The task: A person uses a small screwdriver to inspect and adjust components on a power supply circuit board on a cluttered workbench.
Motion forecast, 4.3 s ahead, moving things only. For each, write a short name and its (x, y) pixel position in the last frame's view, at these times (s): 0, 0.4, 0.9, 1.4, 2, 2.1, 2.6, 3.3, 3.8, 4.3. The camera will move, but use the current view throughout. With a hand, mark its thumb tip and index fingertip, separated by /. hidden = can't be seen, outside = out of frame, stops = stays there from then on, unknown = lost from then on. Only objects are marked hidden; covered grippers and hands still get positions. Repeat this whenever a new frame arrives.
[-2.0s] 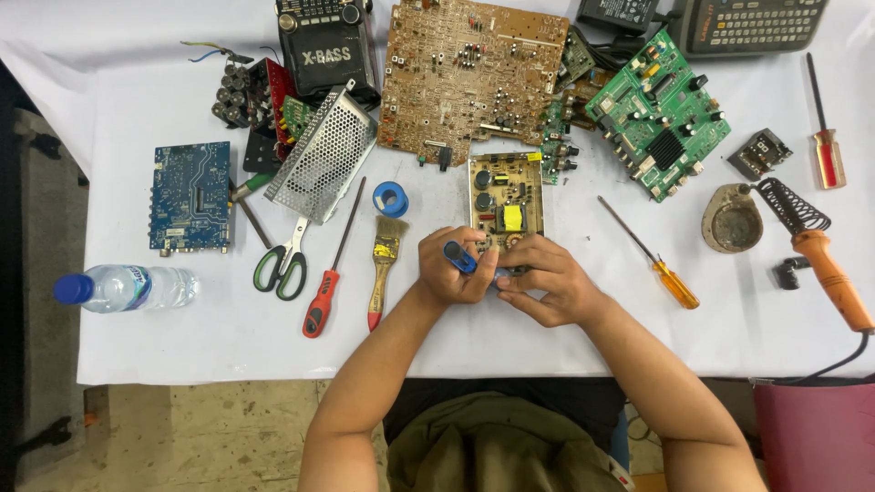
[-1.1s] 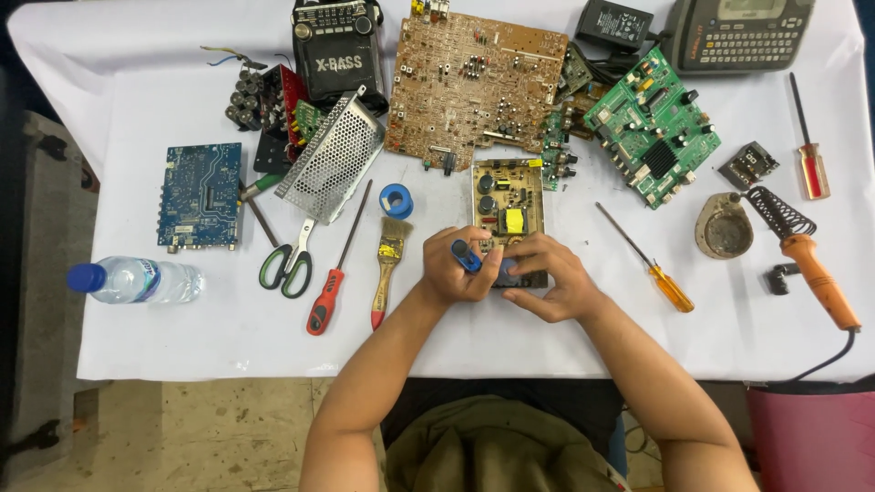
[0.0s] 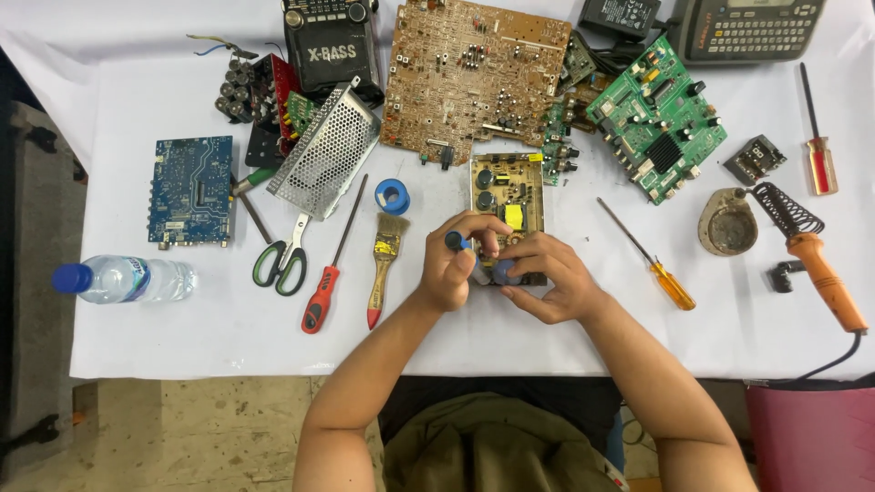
blue and silver desoldering pump: (466, 246) (467, 262) (469, 258) (475, 261) (473, 271) (474, 271) (473, 259) (469, 251) (463, 242) (453, 248)
small blue-handled screwdriver: (505, 272) (502, 274) (505, 275) (509, 278) (505, 289) (502, 287) (506, 289) stops
left hand: (466, 256)/(507, 231) (444, 247)/(512, 234) (451, 245)/(503, 247) (465, 252)/(509, 259) (470, 268)/(525, 241) (472, 271)/(521, 247) (478, 267)/(507, 223) (494, 261)/(500, 224) (487, 239)/(484, 216) (479, 243)/(473, 235)

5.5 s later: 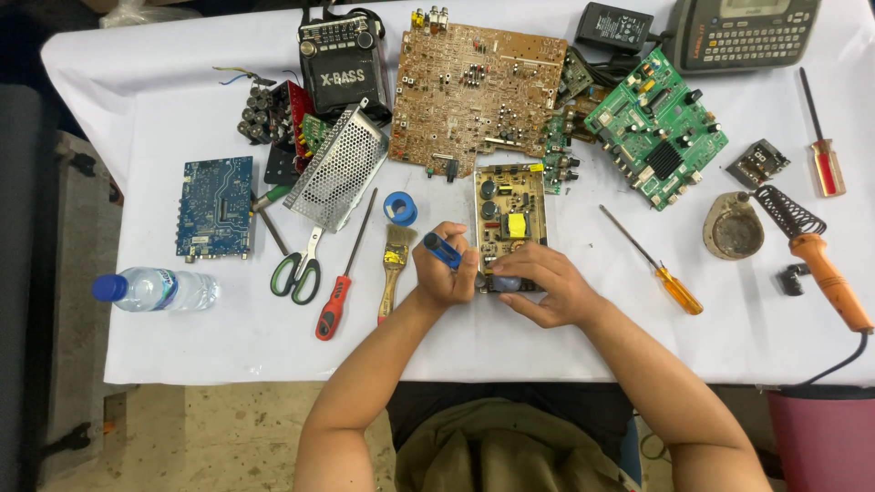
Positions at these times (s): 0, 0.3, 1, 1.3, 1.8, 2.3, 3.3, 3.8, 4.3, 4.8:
small blue-handled screwdriver: (505, 283) (504, 277) (504, 262) (504, 262) (503, 285) stops
left hand: (473, 248)/(468, 230) (476, 248)/(470, 229) (478, 249)/(472, 228) (479, 249)/(473, 228) (480, 249)/(473, 228) (481, 249)/(474, 226) (483, 247)/(476, 225) (490, 251)/(482, 226) stops
right hand: (497, 293)/(493, 272) (492, 289)/(492, 262) (494, 276)/(500, 245) (493, 277)/(499, 246) (501, 296)/(494, 277) (512, 291)/(488, 285) (499, 300)/(508, 282) (506, 291)/(494, 287) (503, 297)/(501, 283) (497, 301)/(501, 284)

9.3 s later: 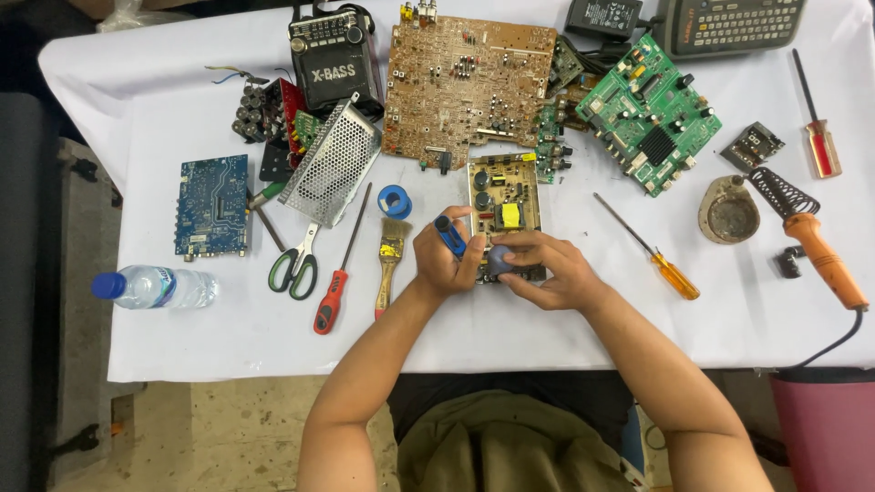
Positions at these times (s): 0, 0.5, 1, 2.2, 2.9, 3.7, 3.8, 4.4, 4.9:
power supply circuit board: (505, 217) (505, 217) (505, 217) (504, 217) (504, 217) (502, 216) (503, 218) (504, 222) (511, 248)
blue and silver desoldering pump: (455, 243) (449, 236) (449, 238) (457, 239) (456, 241) (451, 242) (447, 243) (434, 248) (428, 269)
small blue-handled screwdriver: (500, 258) (499, 260) (499, 259) (493, 272) (513, 244) (503, 273) (527, 263) (549, 227) (556, 212)
left hand: (480, 235)/(471, 211) (482, 236)/(471, 213) (480, 236)/(470, 211) (483, 235)/(471, 209) (482, 237)/(473, 213) (481, 239)/(470, 213) (477, 238)/(468, 213) (452, 234)/(440, 209) (437, 266)/(419, 226)
right hand: (499, 274)/(508, 259) (499, 276)/(505, 263) (499, 275)/(505, 261) (493, 296)/(485, 286) (509, 258)/(499, 245) (497, 279)/(487, 271) (521, 266)/(503, 260) (532, 231)/(542, 216) (542, 226)/(533, 216)

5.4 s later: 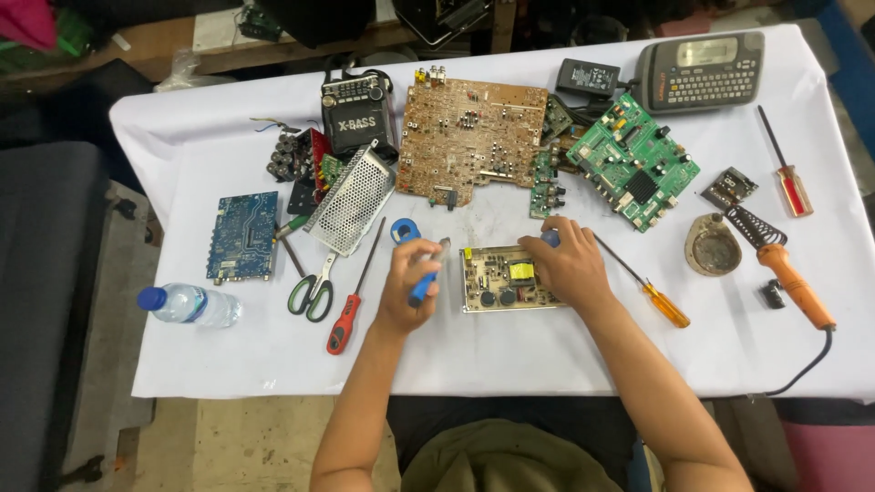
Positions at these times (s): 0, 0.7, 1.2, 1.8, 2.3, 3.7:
power supply circuit board: (517, 277) (523, 278) (508, 257) stops
blue and silver desoldering pump: (429, 272) (438, 325) (431, 316) stops
small blue-handled screwdriver: (551, 236) (584, 227) hidden hidden hidden hidden
left hand: (437, 288)/(440, 265) (436, 349)/(453, 322) (414, 368)/(455, 337) (413, 355)/(448, 331) (457, 334)/(456, 314) (446, 328)/(442, 315)
right hand: (534, 249)/(526, 247) (546, 253)/(553, 240) (538, 227)/(548, 228) (544, 223)/(545, 217) (550, 219)/(550, 215) (547, 226)/(545, 217)

